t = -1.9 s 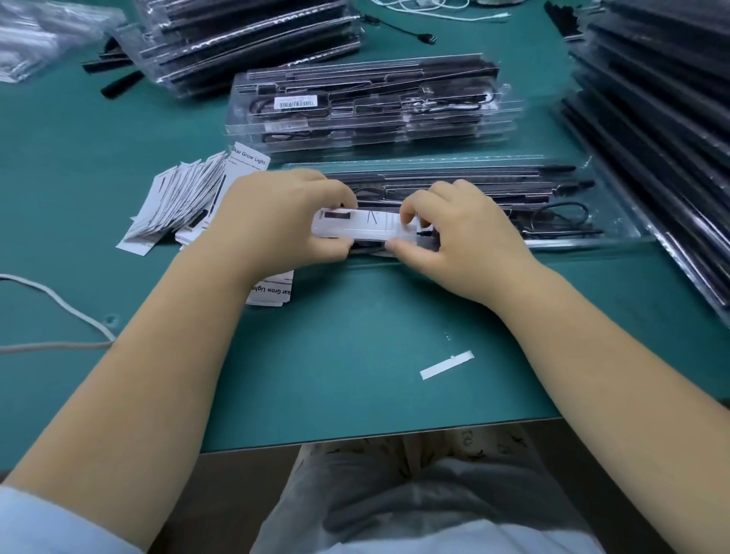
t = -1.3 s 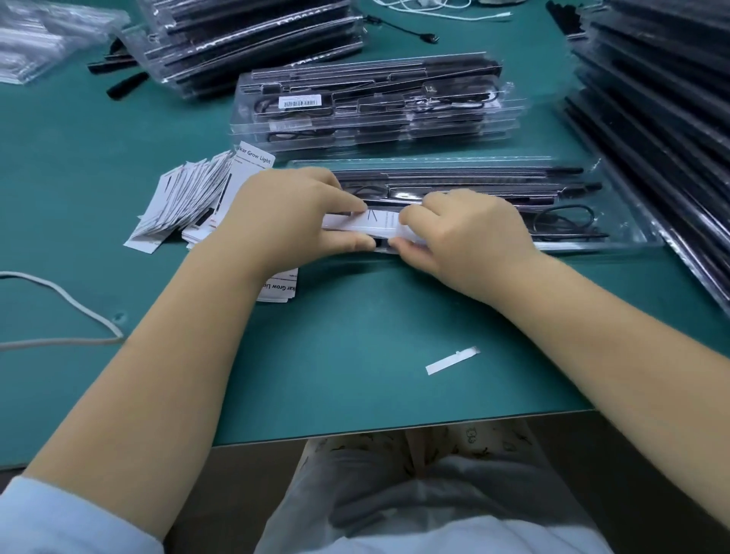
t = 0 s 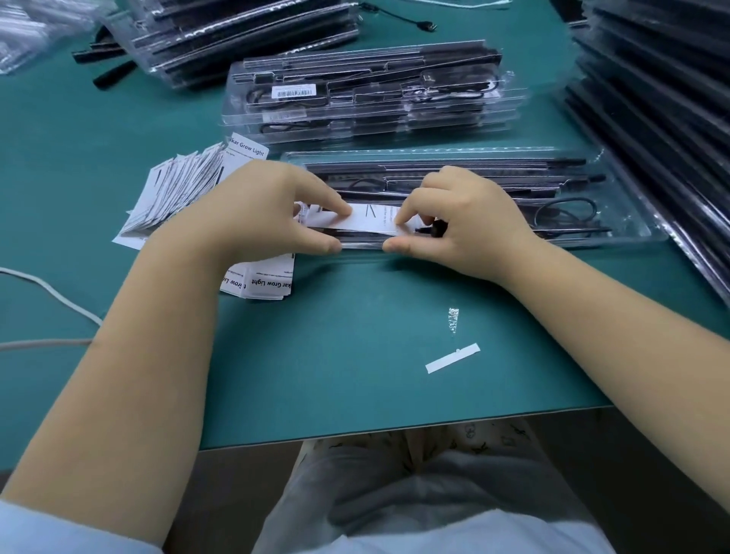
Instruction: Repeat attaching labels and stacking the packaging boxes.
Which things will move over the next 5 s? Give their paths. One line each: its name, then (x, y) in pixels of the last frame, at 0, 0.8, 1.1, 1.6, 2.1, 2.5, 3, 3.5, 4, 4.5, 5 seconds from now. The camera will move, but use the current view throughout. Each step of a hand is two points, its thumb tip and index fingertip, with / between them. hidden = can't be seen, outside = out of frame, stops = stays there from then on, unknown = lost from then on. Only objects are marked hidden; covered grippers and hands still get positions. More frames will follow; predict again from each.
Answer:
clear plastic grow light package: (468, 196) (466, 197) (469, 197) (466, 197) (468, 196) (468, 196) (471, 197) (470, 186) (471, 181) (465, 180) (465, 183)
white printed insert card: (365, 218) (365, 208) (368, 209) (363, 214) (364, 216) (358, 217) (356, 216) (358, 187) (357, 186) (330, 180) (336, 193)
left hand: (344, 246)/(358, 212) (327, 213)/(346, 193) (340, 222)/(345, 200) (341, 235)/(354, 208) (342, 233)/(356, 212) (316, 185)/(323, 171) (296, 201)/(264, 229) (298, 175)/(289, 174) (287, 184)/(282, 153) (297, 167)/(305, 171) (330, 171)/(320, 177)
right hand: (383, 236)/(405, 226) (396, 210)/(420, 214) (391, 225)/(393, 216) (390, 232)/(390, 219) (390, 228)/(388, 221) (379, 244)/(369, 201) (384, 235)/(358, 200) (390, 206)/(379, 179) (392, 209)/(384, 177) (379, 185)/(352, 165) (378, 192)/(343, 164)

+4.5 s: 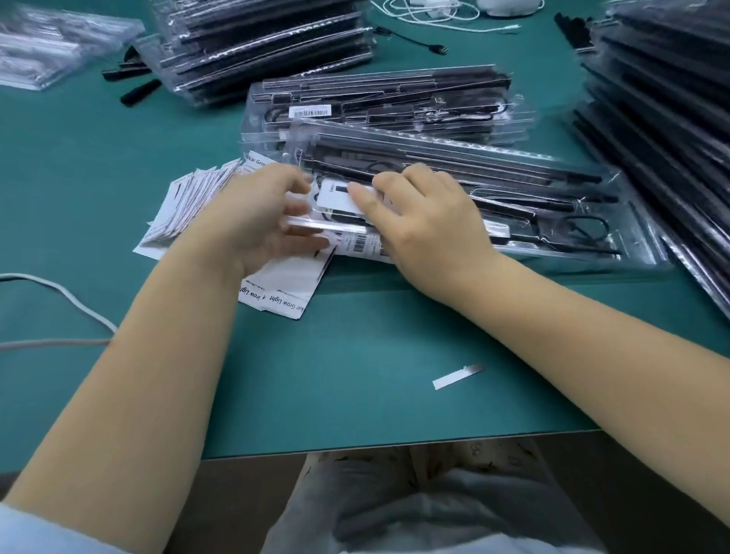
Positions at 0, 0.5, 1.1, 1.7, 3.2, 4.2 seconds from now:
white printed insert card: (342, 198) (348, 210) (345, 217) (343, 213) (347, 211) (345, 207)
left hand: (311, 184)/(319, 189) (342, 190)/(333, 195) (299, 216)/(304, 232) (301, 212)/(305, 220) (298, 213)/(305, 230) (325, 192)/(323, 202)
right hand: (390, 203)/(364, 184) (389, 210)/(355, 182) (388, 217)/(356, 194) (390, 208)/(361, 191) (363, 234)/(367, 194) (357, 226)/(364, 188)

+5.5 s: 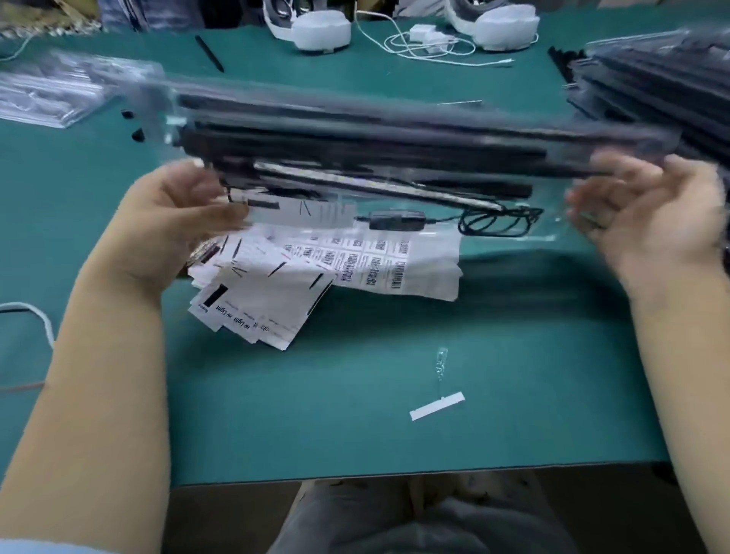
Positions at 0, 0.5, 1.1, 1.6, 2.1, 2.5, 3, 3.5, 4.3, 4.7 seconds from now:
clear plastic grow light package: (394, 160) (360, 257) (384, 325) (387, 320) stops
small barcode sticker: hidden hidden hidden hidden hidden hidden hidden hidden (408, 181) (423, 167)
sheet of barcode stickers: (365, 260) (365, 260) (365, 260) (365, 260) (386, 236) (395, 235) (397, 238) (400, 237) (331, 232) (331, 232)
right hand: (645, 158)/(596, 162) (535, 215)/(528, 211) (500, 252)/(505, 262) (460, 225)/(451, 217) (412, 218)/(409, 227) (419, 219)/(405, 197) (419, 221)/(406, 193) (415, 220)/(410, 192) (428, 177)/(413, 185) (437, 166)/(439, 177)

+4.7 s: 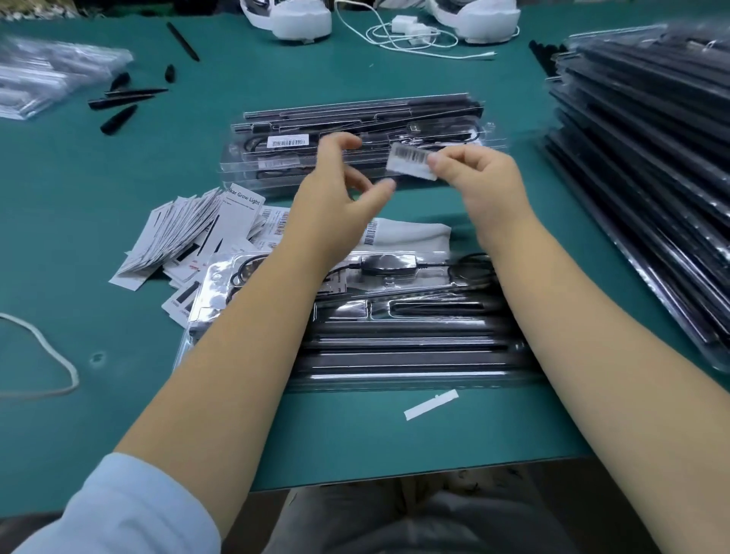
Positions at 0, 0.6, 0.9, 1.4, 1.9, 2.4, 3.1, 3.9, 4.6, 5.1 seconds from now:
clear plastic grow light package: (376, 320) (388, 321) (389, 323) (389, 322) (388, 323) (387, 323) (383, 322) (384, 320) (419, 234) (423, 140)
small barcode sticker: (412, 161) (487, 257) (485, 259) (483, 264) (484, 266) (483, 267) (486, 264) (488, 260) (464, 117) (282, 63)
left hand: (395, 179)/(370, 146) (447, 270)/(449, 251) (439, 272)/(479, 237) (441, 275)/(475, 250) (441, 273)/(470, 258) (441, 272)/(465, 263) (445, 268)/(442, 254) (442, 251)/(412, 247) (420, 136)/(388, 175) (327, 115)/(358, 120)
right hand: (425, 159)/(428, 171) (489, 243)/(499, 257) (489, 246)/(499, 265) (488, 249)/(505, 269) (488, 250)/(508, 271) (491, 254)/(530, 243) (448, 303)/(438, 229) (525, 228)/(525, 213) (641, 184)/(570, 199) (543, 298)/(522, 259)

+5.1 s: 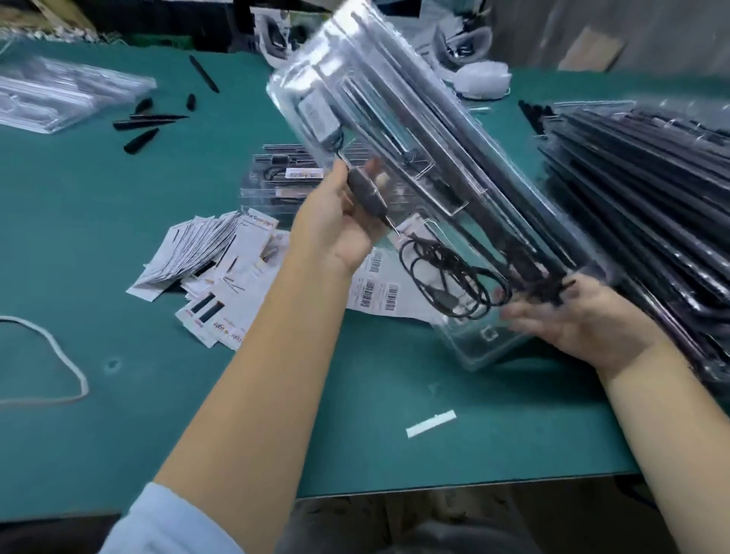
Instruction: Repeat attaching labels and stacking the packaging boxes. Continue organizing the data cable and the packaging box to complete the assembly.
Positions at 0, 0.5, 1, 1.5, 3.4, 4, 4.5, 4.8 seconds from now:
clear plastic grow light package: (439, 188) (383, 166) (374, 128) (379, 143) (369, 149) stops
small barcode sticker: (318, 114) (282, 154) (293, 151) (302, 158) stops
clear plastic grow light package: hidden hidden hidden hidden (648, 140) (563, 180) (412, 200) (388, 205)
bundled black USB cable: hidden hidden hidden hidden hidden (592, 351) (418, 381) (418, 402)
left hand: (348, 156)/(376, 163) (334, 184)/(346, 179) (336, 182)/(331, 182) (306, 183)/(250, 163) (519, 257)/(534, 247) (516, 214)/(533, 196) (383, 230)/(396, 212) (334, 191)/(360, 198)
right hand: (533, 329)/(515, 293) (500, 242)/(496, 212) (500, 150)/(511, 142) (505, 169)/(506, 189) (598, 181)/(630, 164) (543, 119)/(564, 144) (453, 216)/(456, 198) (434, 239)/(427, 206)

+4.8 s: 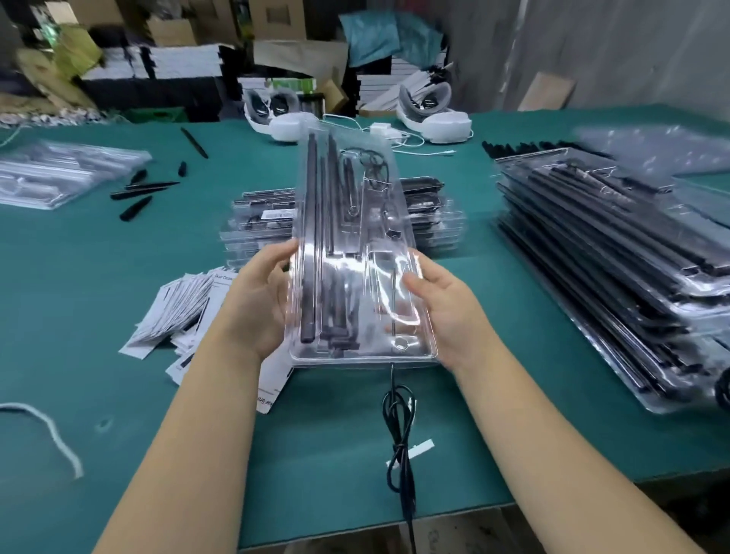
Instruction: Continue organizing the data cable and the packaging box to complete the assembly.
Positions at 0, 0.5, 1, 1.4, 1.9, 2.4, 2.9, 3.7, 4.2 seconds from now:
clear plastic grow light package: (356, 251) (392, 247) (374, 315) (401, 296) (403, 300) (402, 300) (403, 297) (402, 295) (414, 292)
bundled black USB cable: (399, 434) (303, 401) (175, 411) (231, 363) (228, 369) (219, 373) (222, 362) (269, 384) (333, 303)
left hand: (304, 244)/(331, 247) (302, 255)/(311, 260) (272, 282)/(282, 286) (295, 251)/(292, 234) (275, 317)/(255, 319) (247, 349)/(249, 350) (269, 332)/(254, 333) (314, 378)/(300, 364) (358, 301)/(346, 299)
right hand: (402, 278)/(392, 249) (387, 281)/(402, 274) (471, 260)/(459, 244) (361, 341)/(366, 278) (357, 342)/(369, 284) (354, 338)/(371, 284) (331, 337)/(326, 318) (320, 316)/(314, 312) (358, 284)/(357, 281)

